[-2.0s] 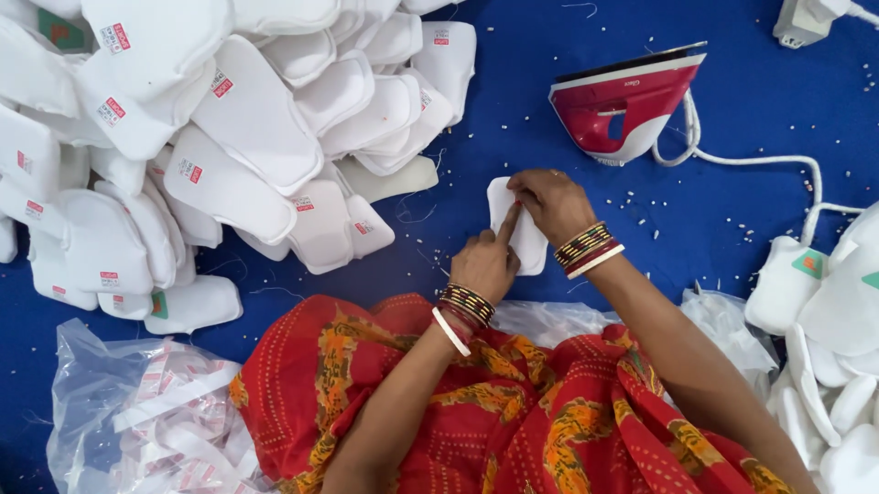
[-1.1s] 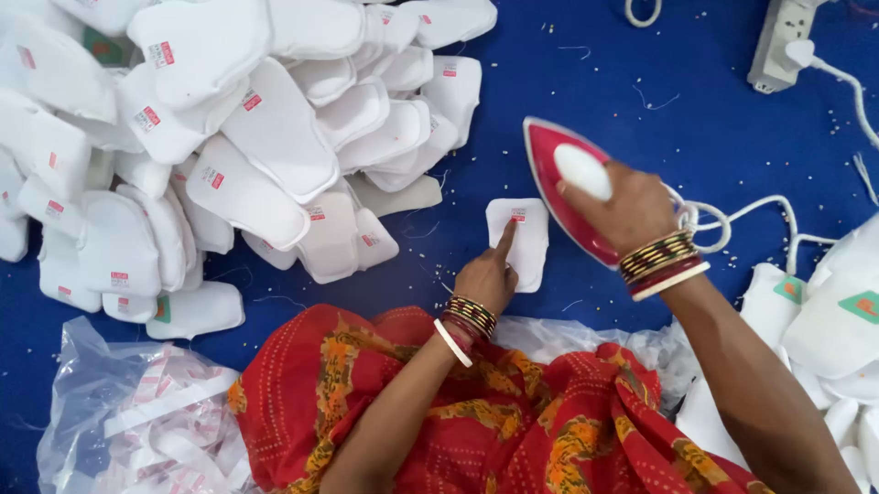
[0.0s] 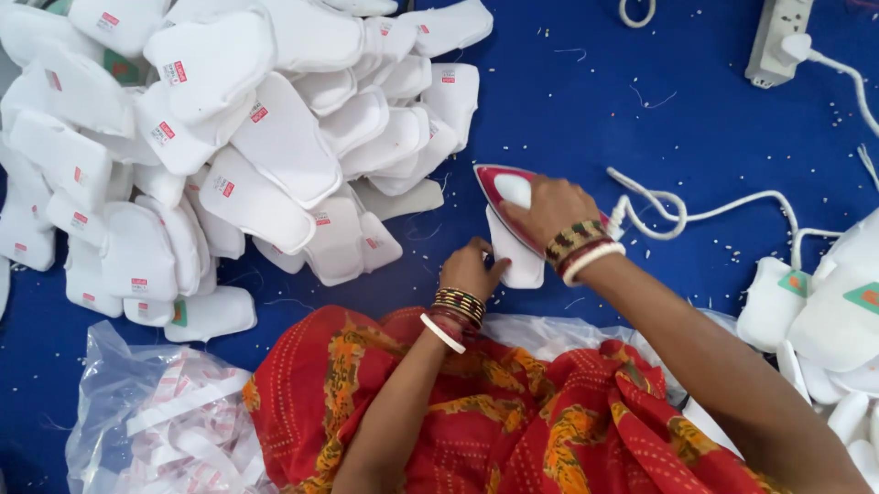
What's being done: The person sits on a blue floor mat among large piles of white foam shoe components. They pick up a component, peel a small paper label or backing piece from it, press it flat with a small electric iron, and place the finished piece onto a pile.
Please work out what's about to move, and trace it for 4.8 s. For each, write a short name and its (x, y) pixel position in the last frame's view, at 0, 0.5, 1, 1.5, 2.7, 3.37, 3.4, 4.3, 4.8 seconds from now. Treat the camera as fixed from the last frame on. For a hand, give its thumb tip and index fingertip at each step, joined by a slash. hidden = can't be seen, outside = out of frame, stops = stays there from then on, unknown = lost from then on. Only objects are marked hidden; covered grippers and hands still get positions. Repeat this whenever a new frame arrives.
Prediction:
red and white electric iron: (529, 209) (539, 236) (584, 116) (607, 134) (607, 134) (607, 134) (607, 134) (607, 134) (581, 185)
white foam shoe tongue: (516, 250) (516, 261) (394, 152) (133, 83) stops
bunch of small red and white labels: hidden hidden hidden (451, 275) (473, 259) (474, 254) (477, 255) hidden hidden
left hand: (507, 263)/(487, 252) (503, 259)/(491, 257) (390, 206)/(390, 202) (459, 257)/(468, 249) (488, 255)/(500, 237) (482, 259)/(487, 267) (492, 257)/(494, 263) (516, 260)/(527, 218) (518, 259)/(527, 217)
right hand: (502, 204)/(537, 197) (515, 237)/(540, 217) (573, 146)/(599, 129) (638, 211)/(655, 186) (519, 265)/(516, 245) (539, 238)/(536, 232) (539, 237)/(537, 230) (570, 201)/(606, 190) (554, 182)/(595, 166)

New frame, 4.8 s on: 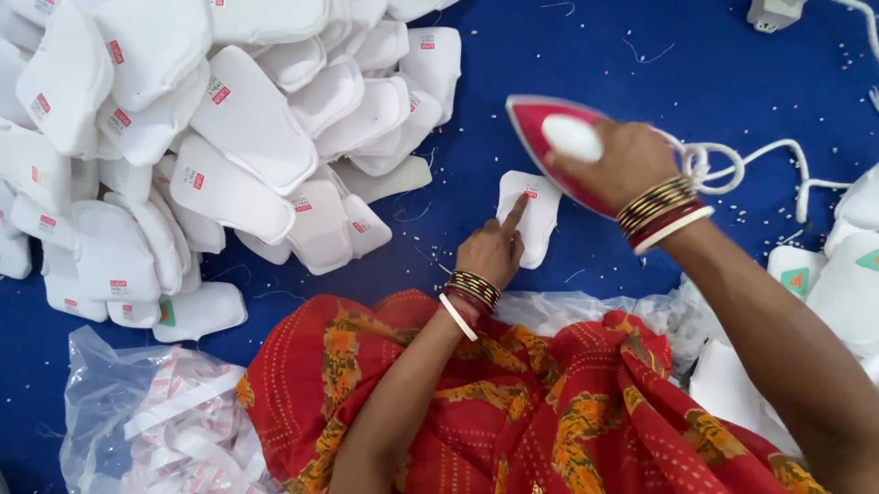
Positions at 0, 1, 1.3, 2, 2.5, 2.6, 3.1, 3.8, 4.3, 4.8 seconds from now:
red and white electric iron: (577, 154) (549, 168) (563, 205) (616, 93) (621, 113) stops
white foam shoe tongue: hidden hidden hidden hidden hidden hidden (563, 215) (549, 228) (556, 233) (557, 231)
bunch of small red and white labels: hidden hidden hidden (302, 227) (461, 240) (464, 237) (477, 234) (483, 237) hidden hidden
left hand: (517, 236)/(523, 191) (522, 239)/(493, 239) (520, 240)/(493, 240) (291, 192)/(305, 186) (470, 226)/(476, 215) (471, 228)/(480, 214) (484, 228)/(503, 205) (516, 235)/(519, 224) (537, 265)/(542, 241) (537, 270)/(560, 208)
right hand: (549, 152)/(592, 132) (511, 174)/(545, 161) (526, 212)/(558, 198) (589, 129)/(611, 108) (763, 216)/(800, 199) (841, 255)/outside (562, 240)/(583, 202) (554, 219)/(554, 212) (570, 212)/(565, 203) (571, 207)/(573, 196)

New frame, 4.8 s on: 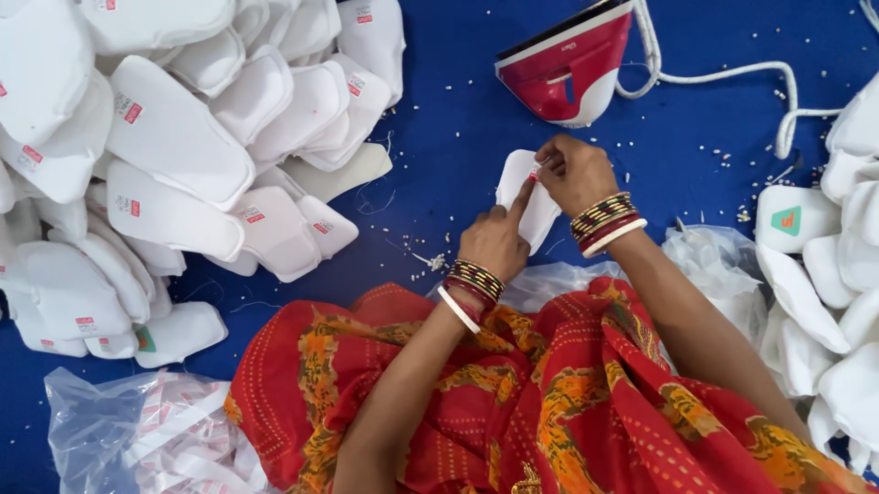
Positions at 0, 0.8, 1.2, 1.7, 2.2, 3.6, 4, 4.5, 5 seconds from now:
red and white electric iron: (570, 67) (565, 153) (552, 134) (531, 144) (531, 126) (555, 65) stops
white foam shoe tongue: (527, 199) (525, 203) (523, 202) (522, 205) (529, 210) (4, 95) stops
white foam shoe tongue: hidden hidden hidden hidden hidden (795, 103) (486, 203) (478, 210) (487, 226)
left hand: (514, 240)/(529, 174) (510, 237)/(525, 175) (502, 231)/(478, 204) (514, 226)/(484, 217) (510, 227)/(484, 224) (428, 218)/(441, 187) (434, 207)/(448, 190) (401, 197)/(414, 204) (471, 222)/(459, 210)
right hand: (542, 170)/(543, 158) (532, 153)/(580, 134) (517, 135)/(562, 123) (500, 150)/(545, 135) (511, 132)/(553, 109) (789, 152)/(824, 123) (501, 195)/(513, 162) (457, 209)/(453, 196) (453, 176)/(452, 172)

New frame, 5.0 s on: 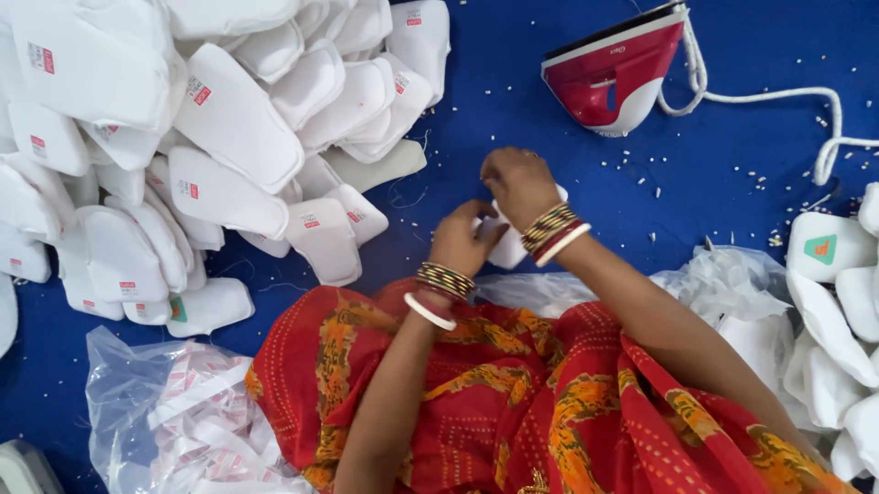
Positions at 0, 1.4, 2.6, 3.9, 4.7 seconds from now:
red and white electric iron: (615, 74) (603, 54) (556, 160) (604, 64) (612, 67)
white foam shoe tongue: (519, 231) (530, 208) (529, 210) hidden hidden
left hand: (503, 225)/(492, 213) (508, 225)/(534, 192) (524, 226)/(489, 219) (450, 198)/(457, 186) (454, 203)/(466, 176)
right hand: (490, 179)/(489, 175) (596, 87)/(616, 53) (520, 149)/(563, 140) (588, 124)/(636, 87) (635, 234)/(639, 221)

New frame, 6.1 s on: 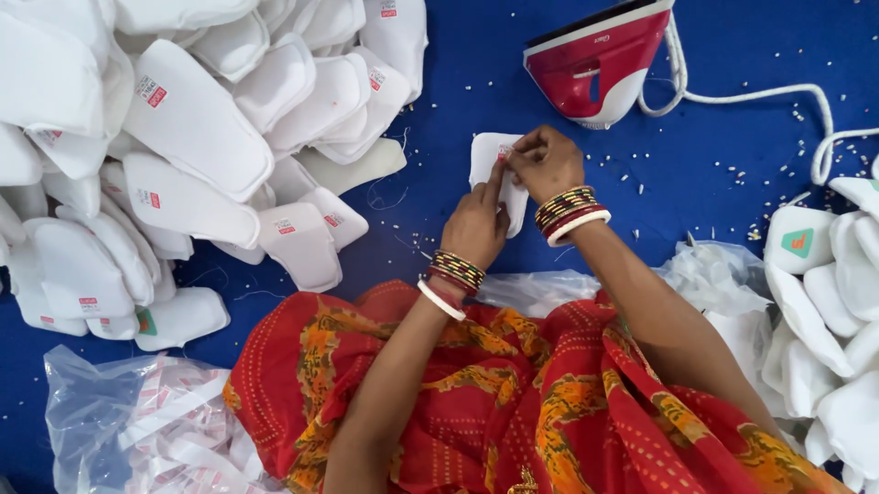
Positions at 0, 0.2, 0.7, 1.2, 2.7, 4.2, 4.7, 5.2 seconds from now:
red and white electric iron: (599, 66) (599, 66) (575, 58) (545, 133) hidden (583, 74) stops
white foam shoe tongue: (499, 181) (496, 183) (498, 184) (499, 188) (432, 174) (4, 122) stops
left hand: (502, 210)/(498, 158) (503, 212)/(494, 156) (503, 211)/(495, 158) (506, 206)/(492, 167) (447, 195)/(434, 192) (445, 223)/(458, 187) (466, 221)/(476, 194) (505, 226)/(501, 207)
right hand: (507, 154)/(518, 149) (514, 158)/(533, 151) (565, 61)/(591, 43) (503, 142)/(550, 124) unknown

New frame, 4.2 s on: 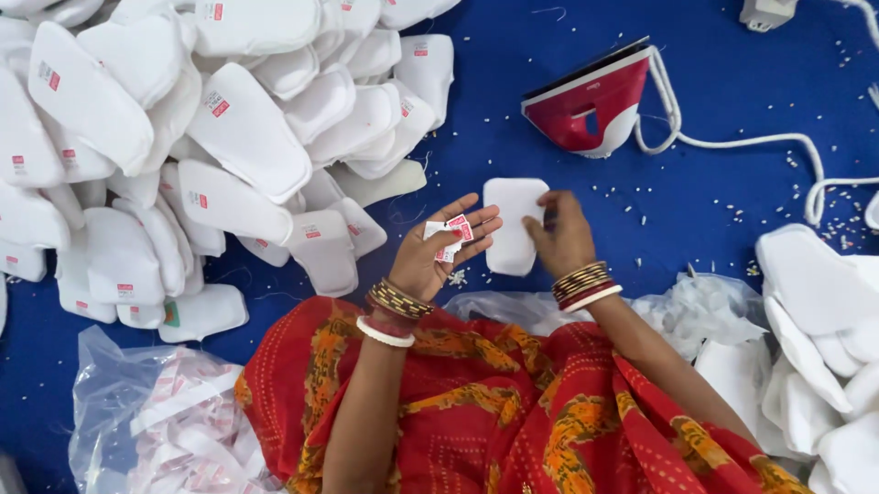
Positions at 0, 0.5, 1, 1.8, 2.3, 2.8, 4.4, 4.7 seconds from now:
red and white electric iron: (591, 103) (591, 103) (591, 103) (591, 103) (575, 115) (563, 173) (594, 106) (606, 116)
bunch of small red and white labels: (448, 236) (463, 240) hidden hidden hidden hidden hidden (470, 232)
left hand: (460, 228)/(474, 197) (480, 228)/(491, 205) (515, 239)/(513, 220) (505, 245)/(506, 198) (509, 245)/(507, 198) (525, 241)/(509, 216) (340, 190)/(355, 187) (466, 206)/(472, 205)
right hand: (533, 219)/(551, 200) (495, 238)/(492, 225) (527, 203)/(531, 200) (571, 189)/(604, 175) (566, 125)/(591, 112) (526, 183)/(567, 170) (584, 132)/(609, 118) (594, 148)/(610, 120)

